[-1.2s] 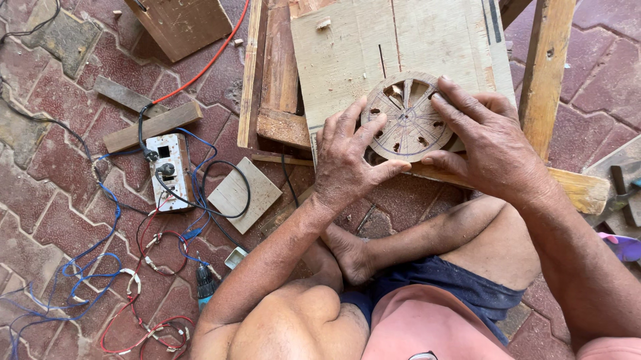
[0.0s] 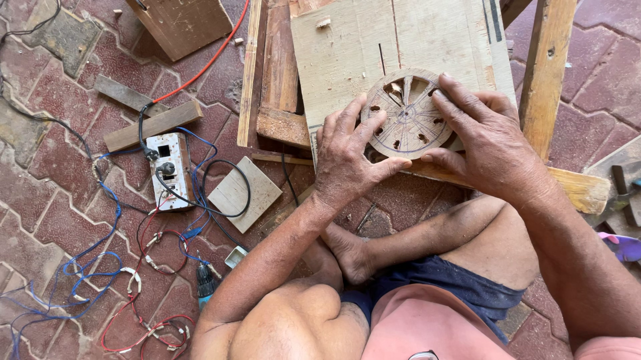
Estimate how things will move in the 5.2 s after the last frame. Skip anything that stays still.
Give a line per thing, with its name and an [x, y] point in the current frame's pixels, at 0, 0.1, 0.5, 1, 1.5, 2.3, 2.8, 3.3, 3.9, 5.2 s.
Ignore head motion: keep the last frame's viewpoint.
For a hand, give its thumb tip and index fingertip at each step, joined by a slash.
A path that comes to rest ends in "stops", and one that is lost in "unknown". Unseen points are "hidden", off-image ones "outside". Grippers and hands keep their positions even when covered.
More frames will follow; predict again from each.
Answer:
right hand: [427, 160]/[438, 98] [428, 158]/[438, 97] [430, 156]/[440, 95] [418, 165]/[440, 93] [417, 164]/[441, 93] [414, 163]/[443, 90] [419, 160]/[443, 89] [420, 162]/[440, 85] [425, 163]/[440, 88] [428, 159]/[435, 83]

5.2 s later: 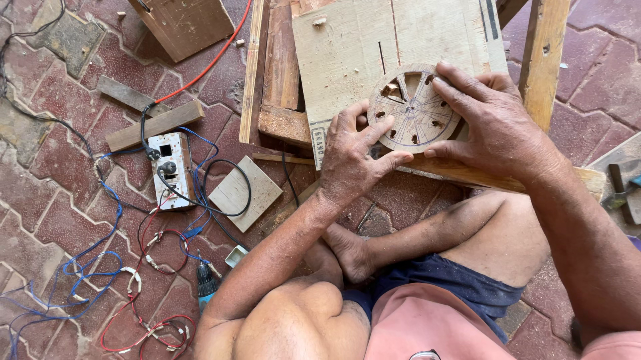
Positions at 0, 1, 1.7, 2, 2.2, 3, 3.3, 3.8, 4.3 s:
right hand: [426, 158]/[433, 82] [434, 152]/[432, 79] [435, 149]/[430, 79] [437, 147]/[431, 79] [439, 146]/[430, 79] [441, 145]/[431, 77] [440, 151]/[428, 77] [432, 154]/[424, 74] [439, 154]/[431, 71]

